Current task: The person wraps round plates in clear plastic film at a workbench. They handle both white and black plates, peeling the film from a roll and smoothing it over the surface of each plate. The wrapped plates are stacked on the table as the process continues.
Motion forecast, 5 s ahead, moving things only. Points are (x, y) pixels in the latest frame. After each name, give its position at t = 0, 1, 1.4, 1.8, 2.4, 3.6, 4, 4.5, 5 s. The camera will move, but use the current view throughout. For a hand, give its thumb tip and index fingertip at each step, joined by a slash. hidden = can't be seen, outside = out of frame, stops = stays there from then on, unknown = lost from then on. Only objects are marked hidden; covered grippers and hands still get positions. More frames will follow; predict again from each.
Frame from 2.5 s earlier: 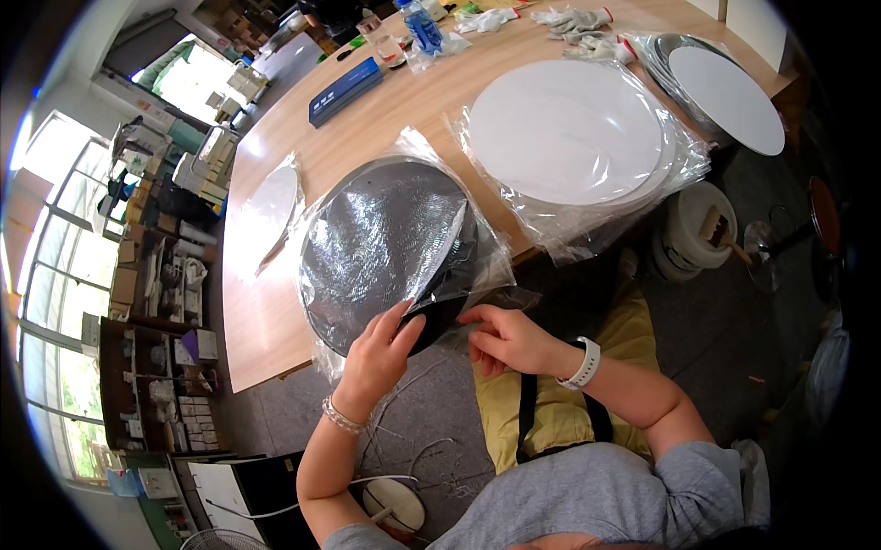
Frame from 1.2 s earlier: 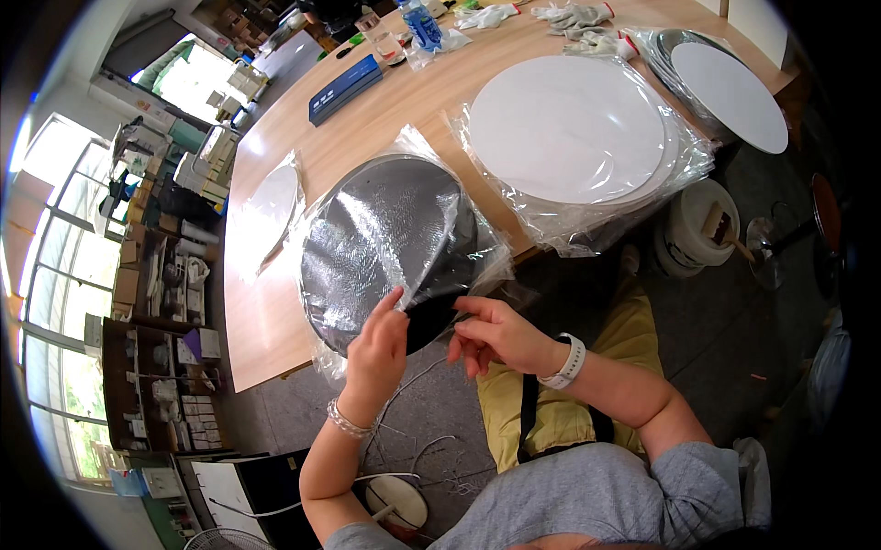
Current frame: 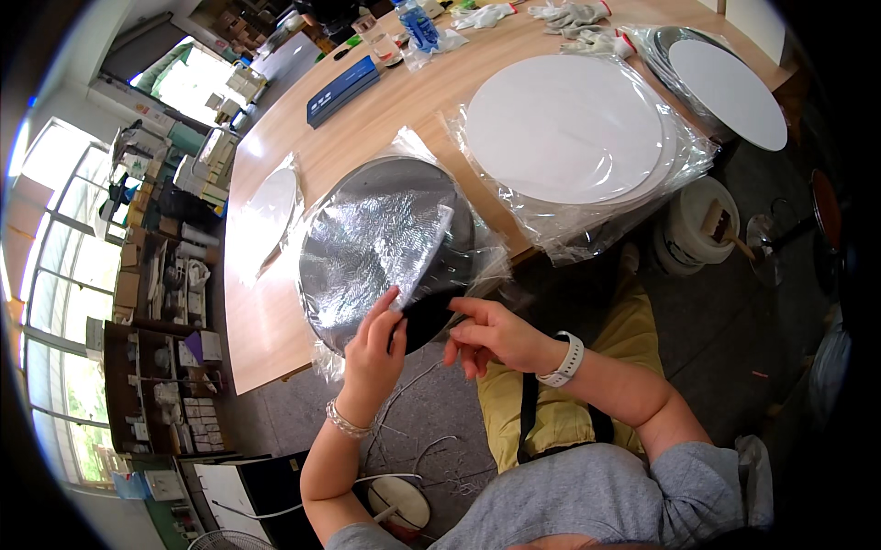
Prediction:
left hand: (403, 324)/(403, 314) (404, 322)/(398, 324) (412, 334)/(420, 318) (400, 323)/(401, 318) (428, 337)/(425, 321) (418, 329)/(418, 317) (412, 324)/(410, 322) (415, 327)/(422, 311) (411, 323)/(412, 315)

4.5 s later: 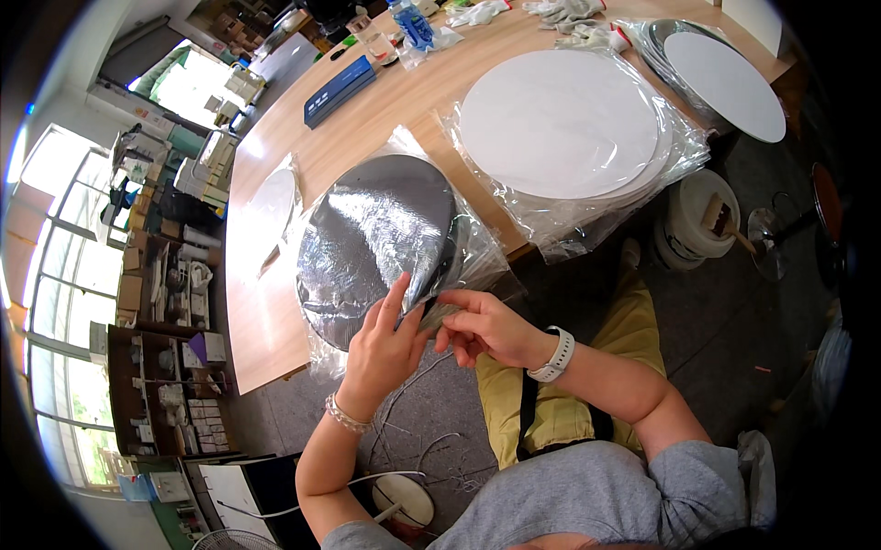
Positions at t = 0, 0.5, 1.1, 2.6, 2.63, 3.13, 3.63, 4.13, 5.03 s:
black round plate: (379, 254) (379, 254) (379, 254) (358, 262) (357, 263) (358, 260) (361, 247) (385, 317) (434, 315)
clear plastic bag with black plate: (380, 252) (382, 251) (379, 251) (367, 253) (365, 254) (360, 261) (350, 269) (361, 255) (314, 298)
left hand: (410, 324)/(417, 309) (406, 321)/(407, 313) (407, 323)/(408, 315) (410, 309)/(406, 297) (409, 309)/(405, 297) (436, 356)/(435, 331) (415, 373)/(409, 358) (424, 342)/(418, 318) (458, 384)/(440, 371)
right hand: (446, 318)/(425, 304) (448, 318)/(427, 301) (446, 317)/(428, 298) (444, 287)/(436, 253) (444, 287)/(436, 253) (433, 259)/(440, 243) (438, 226)/(441, 208) (502, 298)/(493, 271) (647, 294)/(596, 210)

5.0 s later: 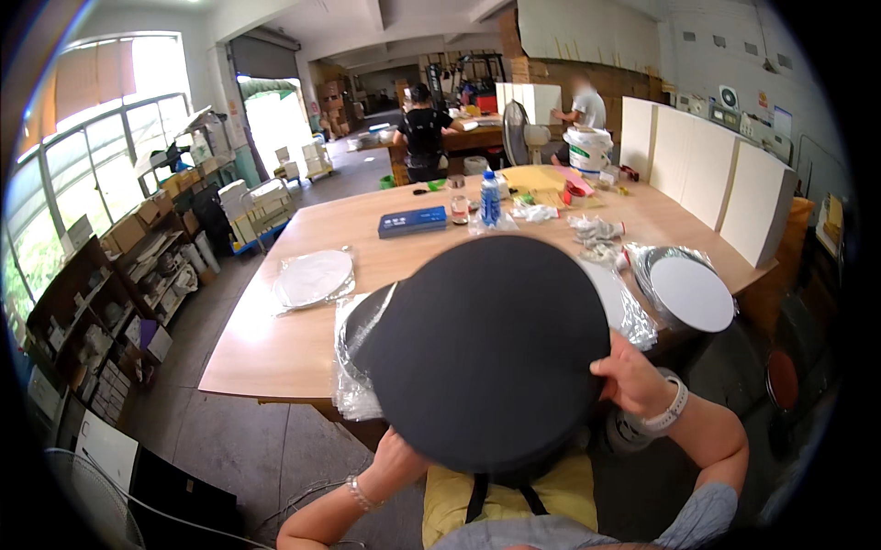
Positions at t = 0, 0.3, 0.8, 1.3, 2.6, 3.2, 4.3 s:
black round plate: (489, 352) (464, 231) (410, 249) (445, 251) (647, 394) (735, 372) (682, 398)
clear plastic bag with black plate: (361, 344) (419, 339) stops
clear plastic bag with white plate: (619, 302) (619, 302) (619, 302) (619, 302) (590, 292) (569, 303) (575, 300)
left hand: (437, 449)/(425, 438) (369, 275)/(334, 241) (350, 286)/(336, 273) (376, 291)/(372, 273) (540, 373)/(546, 359) (636, 344)/(631, 339) (574, 382)/(595, 370)
right hand: (593, 370)/(575, 331) (554, 257)/(547, 218) (491, 278)/(489, 251) (534, 281)/(533, 272) (723, 413)/(713, 406) (801, 404)/(794, 382) (762, 394)/(747, 382)

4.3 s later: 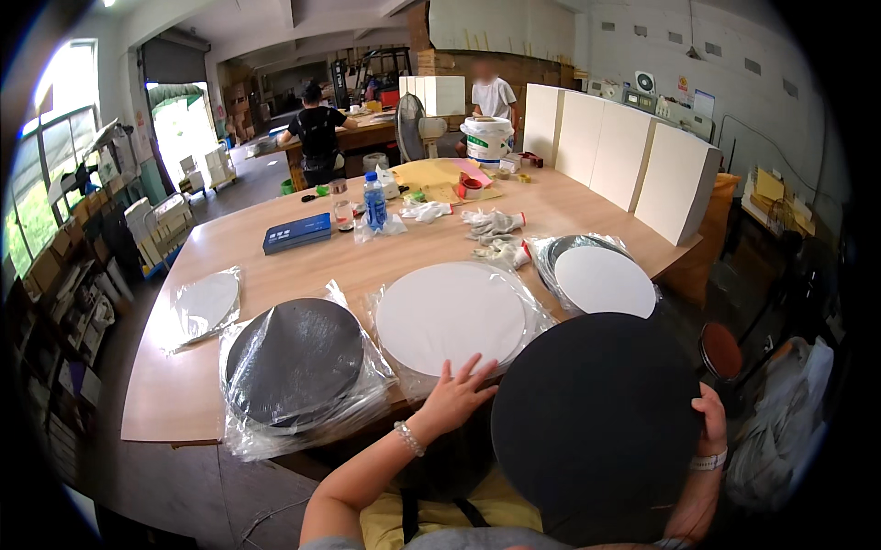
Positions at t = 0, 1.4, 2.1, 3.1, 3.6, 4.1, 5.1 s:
black round plate: (596, 415) (581, 382) (541, 451) (532, 418) (514, 398) (468, 338) (434, 352)
clear plastic bag with white plate: (452, 320) (455, 326) (452, 328) (451, 322) (455, 316) (458, 331) (459, 337)
left hand: (473, 399)/(495, 384) (479, 411)/(492, 394) (445, 394)/(445, 379) (424, 418)/(403, 405) (477, 418)/(476, 410) (470, 422)/(475, 423) (400, 445)/(408, 429)
right hand: (698, 399)/(678, 386) (669, 386)/(658, 370) (637, 447)/(623, 432) (589, 471)/(589, 460) (545, 460)/(548, 460) (475, 395)/(457, 399) (566, 367)/(555, 357)

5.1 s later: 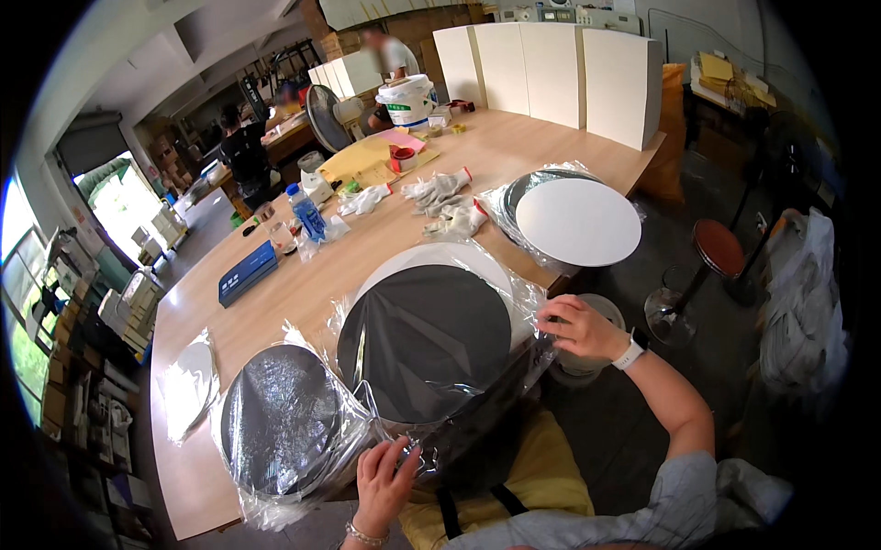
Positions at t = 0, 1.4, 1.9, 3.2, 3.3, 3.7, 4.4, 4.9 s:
white round plate: (578, 221) (578, 221) (578, 221) (438, 256) (471, 262) (417, 382) (421, 478) (427, 507)
clear plastic bag with white plate: (434, 338) (450, 325) (446, 321) (375, 393) stops
left hand: (412, 470)/(413, 455) (387, 465)/(383, 465) (459, 417)/(461, 389) (335, 322)/(320, 298) (298, 375)/(290, 351) (328, 506)/(316, 487) (309, 500)/(302, 492) (300, 483)/(299, 468)
right hand: (563, 336)/(547, 331) (545, 312)/(548, 289) (629, 263)/(617, 267) (539, 247)/(532, 240) (573, 259)/(559, 246) (539, 351)/(522, 346) (539, 434)/(522, 432) (541, 457)/(523, 456)

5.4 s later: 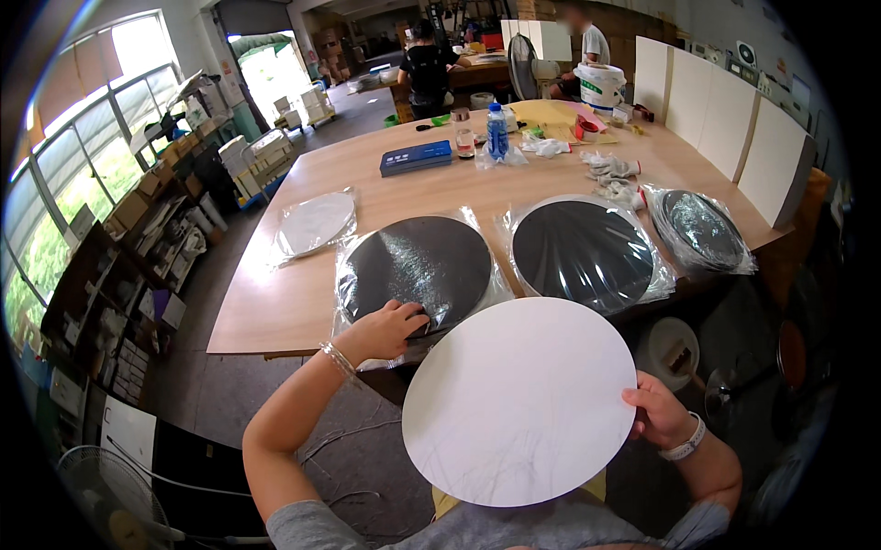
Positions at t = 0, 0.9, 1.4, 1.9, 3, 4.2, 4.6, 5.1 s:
white round plate: (519, 401) (530, 401) (529, 394) (515, 366) (468, 355) (418, 283) hidden hidden
clear plastic bag with black plate: (417, 278) (418, 277) (418, 274) (417, 271) (424, 283) (418, 289) (419, 292) (419, 300)
left hand: (402, 343)/(426, 320) (415, 332)/(444, 285) (428, 327)/(430, 318) (425, 324)/(450, 290) (464, 383)/(467, 378) (389, 405)/(384, 394) (370, 397)/(370, 397) (371, 385)/(373, 397)
right hand: (626, 391)/(611, 389) (643, 396)/(626, 395) (634, 390)/(619, 387) (612, 382)/(600, 379) (525, 403)/(521, 392) (538, 297)/(531, 283) (533, 288)/(534, 288) (522, 289)/(529, 292)

